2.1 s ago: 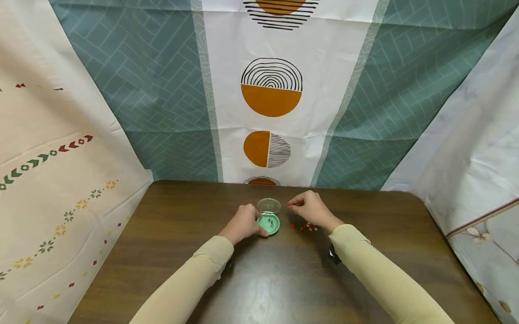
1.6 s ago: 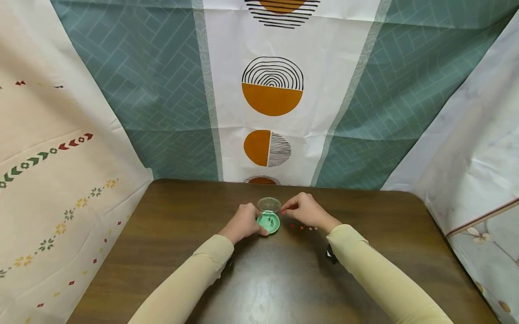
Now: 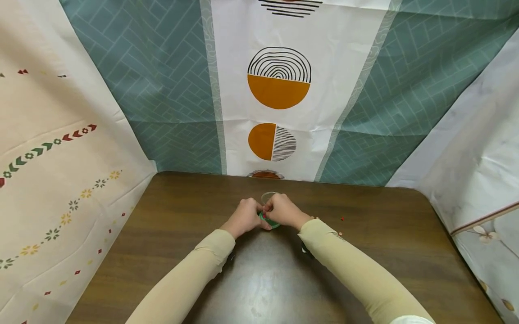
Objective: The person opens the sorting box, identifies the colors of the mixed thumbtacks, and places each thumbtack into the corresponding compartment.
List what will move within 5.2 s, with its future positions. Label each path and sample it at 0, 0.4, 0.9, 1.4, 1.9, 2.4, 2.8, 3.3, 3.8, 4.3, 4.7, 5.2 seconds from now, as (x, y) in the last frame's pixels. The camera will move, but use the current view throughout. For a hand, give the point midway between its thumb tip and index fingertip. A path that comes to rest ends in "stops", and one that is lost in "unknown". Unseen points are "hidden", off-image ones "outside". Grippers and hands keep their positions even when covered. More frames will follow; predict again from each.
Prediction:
bright pink thumbtack: hidden (341, 234) (341, 234) (341, 234) (341, 234) (341, 234) (339, 233) (341, 233) (338, 228) (330, 214) (311, 206) (285, 210)
right hand: (263, 216) (264, 215) (265, 213) (299, 191) (337, 203) (341, 224) (340, 234) (342, 235) (339, 228) (327, 211) (307, 205) (281, 208)

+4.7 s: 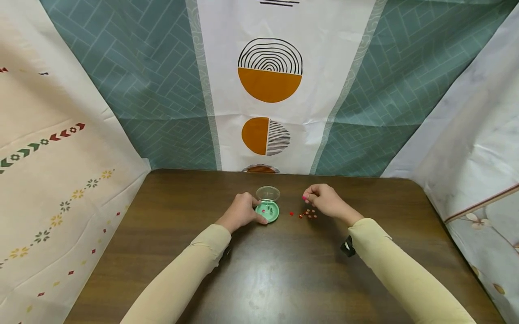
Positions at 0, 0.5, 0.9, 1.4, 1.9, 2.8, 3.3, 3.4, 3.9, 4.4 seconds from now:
bright pink thumbtack: (306, 199) (280, 204) (270, 208) (262, 208) (259, 208) (263, 210) stops
right hand: (303, 198) (277, 202) (266, 208) (259, 208) (258, 208) (271, 193) (306, 199) (309, 203) (314, 218) (316, 218)

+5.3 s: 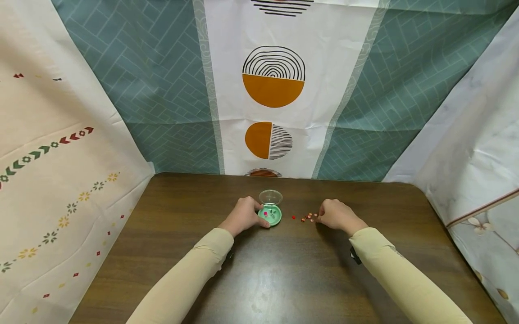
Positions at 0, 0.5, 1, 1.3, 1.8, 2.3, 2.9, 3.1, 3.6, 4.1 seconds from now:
light pink thumbtack: (317, 221) (317, 222) (303, 208) (289, 207) (267, 208) (262, 210) (262, 210) (262, 210) hidden hidden
right hand: (317, 221) (318, 223) (300, 209) (288, 207) (265, 210) (258, 215) (260, 215) (261, 215) (264, 211) (297, 198)

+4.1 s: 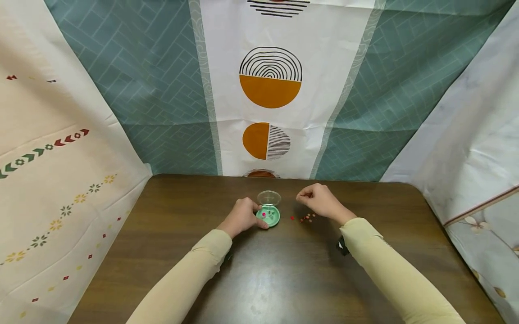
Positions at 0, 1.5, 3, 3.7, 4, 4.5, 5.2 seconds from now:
pink thumbtack: (314, 215) (312, 205) (267, 207) stops
right hand: (295, 199) (311, 205) (264, 210) (259, 210) (260, 211) (263, 212) (264, 209)

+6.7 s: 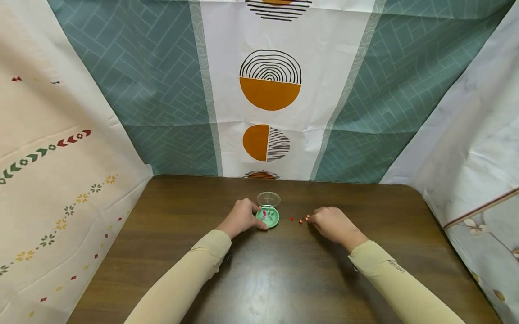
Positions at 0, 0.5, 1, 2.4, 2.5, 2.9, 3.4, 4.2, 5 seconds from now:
pink thumbtack: (309, 221) (309, 221) (309, 221) (288, 213) (285, 212) (272, 212) (265, 213) stops
right hand: (309, 224) (312, 224) (315, 224) (285, 214) (282, 213) (269, 213) (263, 214) (257, 215) (262, 212)

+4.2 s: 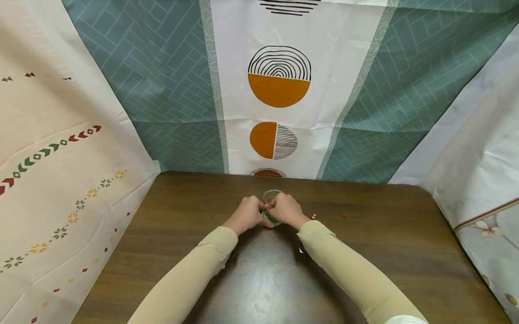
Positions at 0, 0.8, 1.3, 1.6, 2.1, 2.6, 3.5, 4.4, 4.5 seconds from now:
pink thumbtack: (314, 215) (314, 215) (314, 215) (314, 215) (314, 216) (314, 217) (315, 219) (289, 209) (283, 208)
right hand: (264, 213) (268, 209) (291, 193) (311, 203) (311, 220) (313, 223) (316, 230) (288, 208) (281, 210)

